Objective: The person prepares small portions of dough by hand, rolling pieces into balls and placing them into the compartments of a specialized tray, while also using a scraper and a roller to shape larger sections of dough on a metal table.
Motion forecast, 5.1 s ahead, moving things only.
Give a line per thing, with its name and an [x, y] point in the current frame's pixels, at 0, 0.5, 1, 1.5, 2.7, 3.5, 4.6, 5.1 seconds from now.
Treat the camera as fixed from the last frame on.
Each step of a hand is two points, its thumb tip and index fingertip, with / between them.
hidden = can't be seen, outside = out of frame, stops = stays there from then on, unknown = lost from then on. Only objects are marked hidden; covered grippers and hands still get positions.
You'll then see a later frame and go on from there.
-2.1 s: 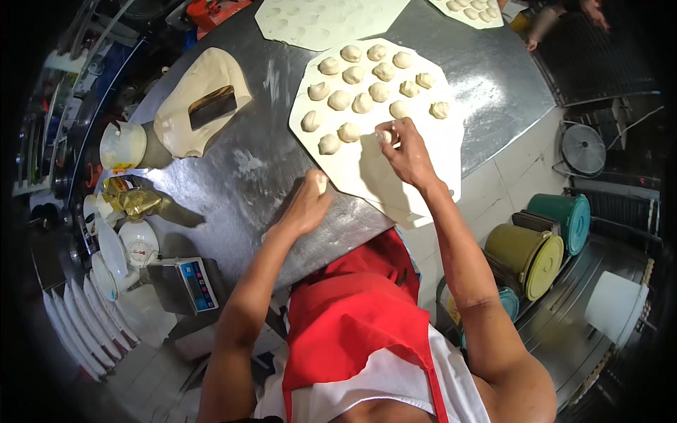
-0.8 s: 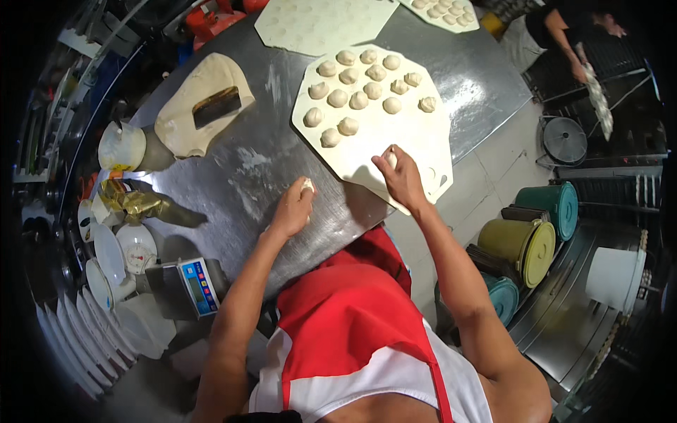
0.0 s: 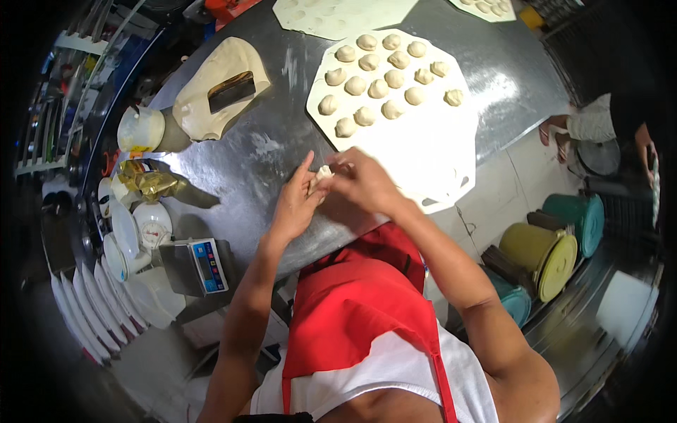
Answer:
short dough log: [320, 178] [328, 191] [350, 171] [354, 175] [347, 164] [342, 184] [360, 191] [362, 194]
small dough ball: hidden [335, 186] [359, 173] [431, 99] [436, 103] stops
left hand: [322, 191]/[313, 157] [333, 197]/[330, 192] [368, 178]/[360, 169] [359, 177]/[354, 179] [348, 181]/[345, 174] [345, 189]/[340, 178] [363, 183]/[359, 174] [365, 204]/[365, 200]
right hand: [335, 170]/[341, 156] [317, 180]/[346, 180] [349, 173]/[362, 173] [426, 110]/[436, 102] [350, 162]/[354, 151] [387, 145]/[396, 133] [417, 141]/[420, 130] [371, 180]/[375, 176]

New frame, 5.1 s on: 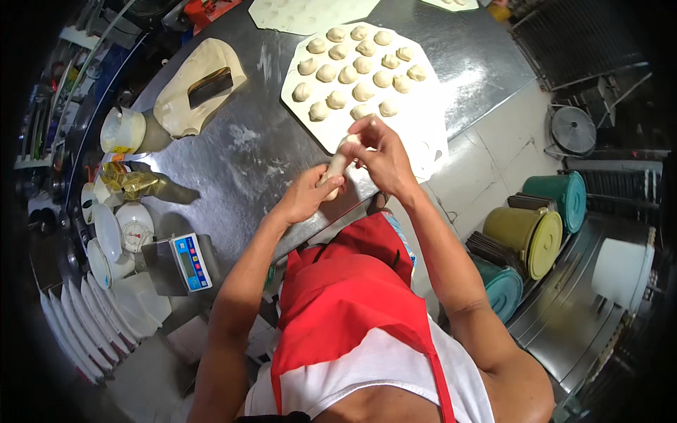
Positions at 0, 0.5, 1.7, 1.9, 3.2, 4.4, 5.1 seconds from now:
dark dough scraper: [209, 87] [209, 87] [209, 87] [209, 87] [206, 101] [191, 95] [191, 95]
short dough log: [336, 169] [329, 200] [344, 161] [353, 181] hidden hidden hidden
long dough log: hidden hidden hidden hidden hidden [177, 174] [273, 196]
small dough ball: hidden [341, 185] [412, 118] stops
small dough ball: hidden hidden hidden [367, 169] hidden [393, 130] [393, 130]
left hand: [340, 180]/[340, 178] [331, 195]/[332, 197] [340, 183]/[345, 179] [353, 186]/[352, 180] [171, 108]/[164, 109] [154, 189]/[147, 172] [270, 225]/[262, 213]
right hand: [344, 152]/[348, 149] [326, 183]/[344, 182] [345, 162]/[347, 154] [348, 168]/[361, 172] [212, 106]/[200, 84] [182, 153]/[197, 158] [281, 212]/[271, 204]

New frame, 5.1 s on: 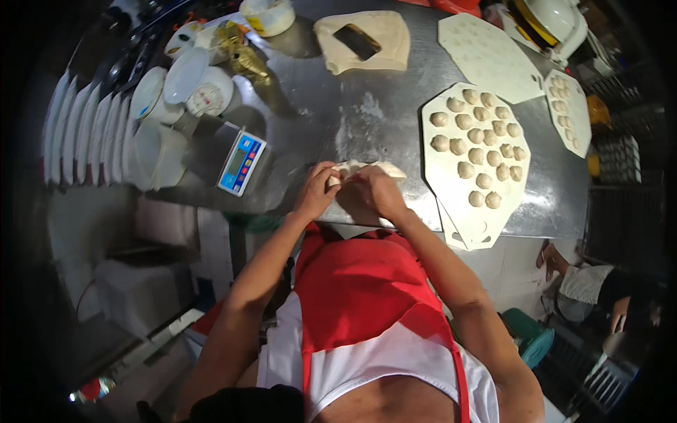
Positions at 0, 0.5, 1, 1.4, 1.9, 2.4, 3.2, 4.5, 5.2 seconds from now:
long dough log: [362, 171] [371, 169] [369, 161] [381, 187] [372, 183] [359, 164] [367, 174] [363, 192] [349, 186]
small dough ball: hidden hidden hidden hidden hidden hidden hidden [384, 190] [506, 183]
left hand: [338, 190]/[340, 176] [338, 182]/[340, 170] [367, 181]/[370, 150] [399, 193]/[386, 184] [354, 195]/[354, 176] [357, 151]/[346, 126] [361, 164]/[352, 134] [418, 193]/[416, 189] [373, 166]/[371, 171]
right hand: [360, 188]/[357, 176] [354, 186]/[359, 183] [385, 310]/[384, 315] [425, 245]/[432, 241] [368, 192]/[368, 178] [364, 153]/[382, 133] [382, 165]/[401, 144] [390, 181]/[398, 178] [495, 190]/[506, 190]

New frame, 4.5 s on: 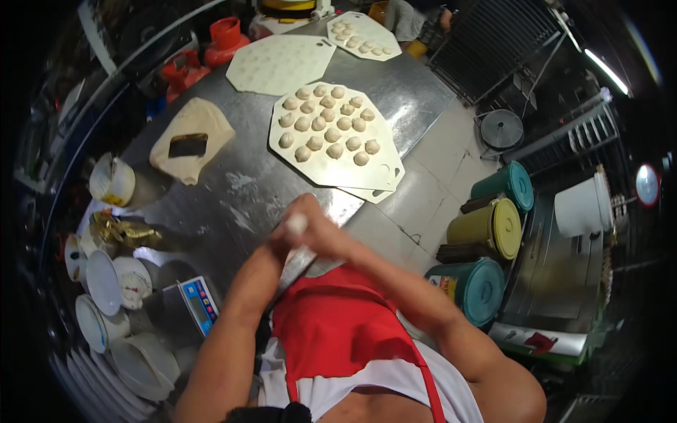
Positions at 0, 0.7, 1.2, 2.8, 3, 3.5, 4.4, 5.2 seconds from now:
octagonal tray filled with dough balls: [333, 135] [333, 135] [333, 135] [333, 135] [333, 135] [333, 135] [410, 154] [415, 106]
long dough log: [290, 241] [279, 249] [304, 217] [299, 208] [301, 196] [294, 234] [296, 229] [286, 241]
small dough ball: [297, 223] [367, 130] [373, 128] [373, 128] [373, 128] [373, 128] hidden hidden
small dough ball: hidden hidden hidden [306, 192] [300, 224] [340, 176] hidden hidden
left hand: [322, 202]/[318, 202] [278, 220]/[281, 225] [298, 220]/[295, 198] [307, 212]/[305, 207] [312, 200]/[310, 200] [304, 219]/[303, 206] [303, 213]/[308, 213] [294, 237]/[286, 230]
right hand: [295, 214]/[298, 208] [366, 142]/[372, 135] [314, 198]/[315, 188] [297, 194]/[305, 190] [299, 214]/[298, 211] [375, 179]/[382, 169] [457, 192]/[456, 196] [450, 158]/[444, 160]

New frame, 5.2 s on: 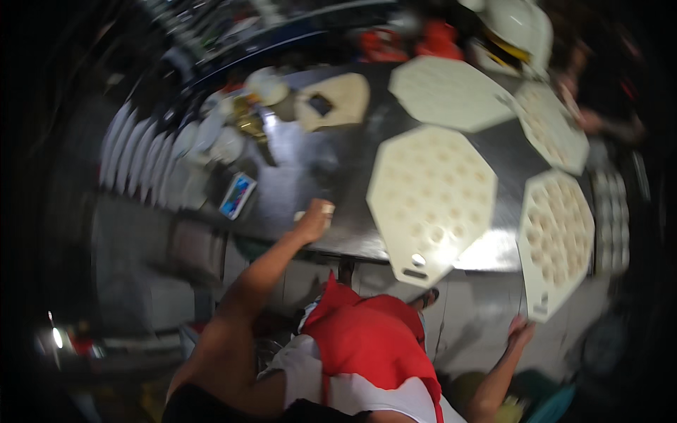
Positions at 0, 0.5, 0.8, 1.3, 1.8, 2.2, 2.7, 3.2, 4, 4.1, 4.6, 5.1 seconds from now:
long dough log: [318, 214] [307, 208] [290, 218] [296, 195] [318, 200] [327, 190] [340, 198] [339, 205] [337, 199] [341, 196] [361, 190] [359, 188]
small dough ball: hidden hidden hidden hidden hidden hidden hidden hidden [339, 180] [342, 173] [442, 128] [435, 130]
left hand: [325, 218]/[328, 209] [306, 215]/[310, 207] [273, 225]/[271, 218] [280, 173]/[297, 170] [317, 176]/[329, 170] [330, 192]/[338, 180] [334, 205]/[337, 200] [330, 214]/[334, 210] [349, 208]/[349, 206] [356, 206]/[355, 204] [365, 190]/[364, 193] [359, 192]/[364, 185]
right hand: [530, 317]/[524, 313] [378, 246]/[377, 221] [303, 223]/[305, 217] [292, 207]/[304, 208] [319, 214]/[324, 217] [325, 190]/[331, 184] [329, 193]/[350, 199] [328, 201]/[347, 201] [348, 186]/[359, 192] [350, 183]/[358, 187] [442, 143]/[446, 139] [360, 181]/[366, 175]

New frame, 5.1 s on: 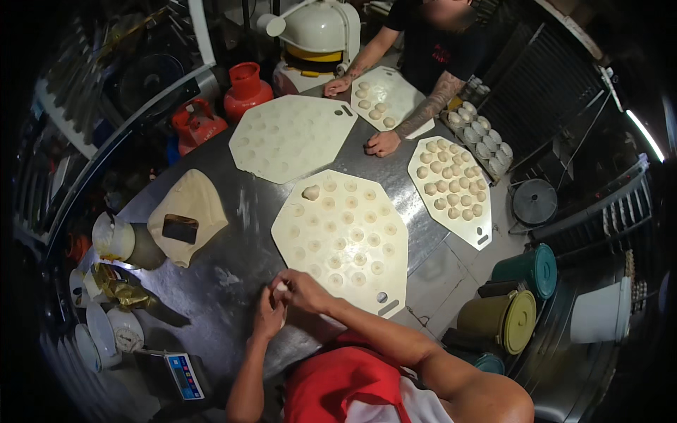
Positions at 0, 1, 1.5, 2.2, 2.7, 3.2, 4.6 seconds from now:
long dough log: [280, 296] [288, 302] [283, 305] [277, 319] [277, 312] [280, 333] [305, 299]
small dough ball: hidden hidden hidden hidden [259, 324] [335, 226] [339, 207]
left hand: [281, 298]/[279, 288] [284, 296]/[283, 277] [286, 294]/[282, 279] [279, 325]/[286, 324] [284, 319]/[282, 314] [279, 332]/[278, 317] [309, 301]/[307, 292]
right hand: [281, 291]/[279, 282] [329, 198]/[337, 190] [282, 289]/[283, 281] [271, 311]/[275, 300] [259, 321]/[265, 314] [331, 235]/[334, 221] [335, 256]/[332, 251]

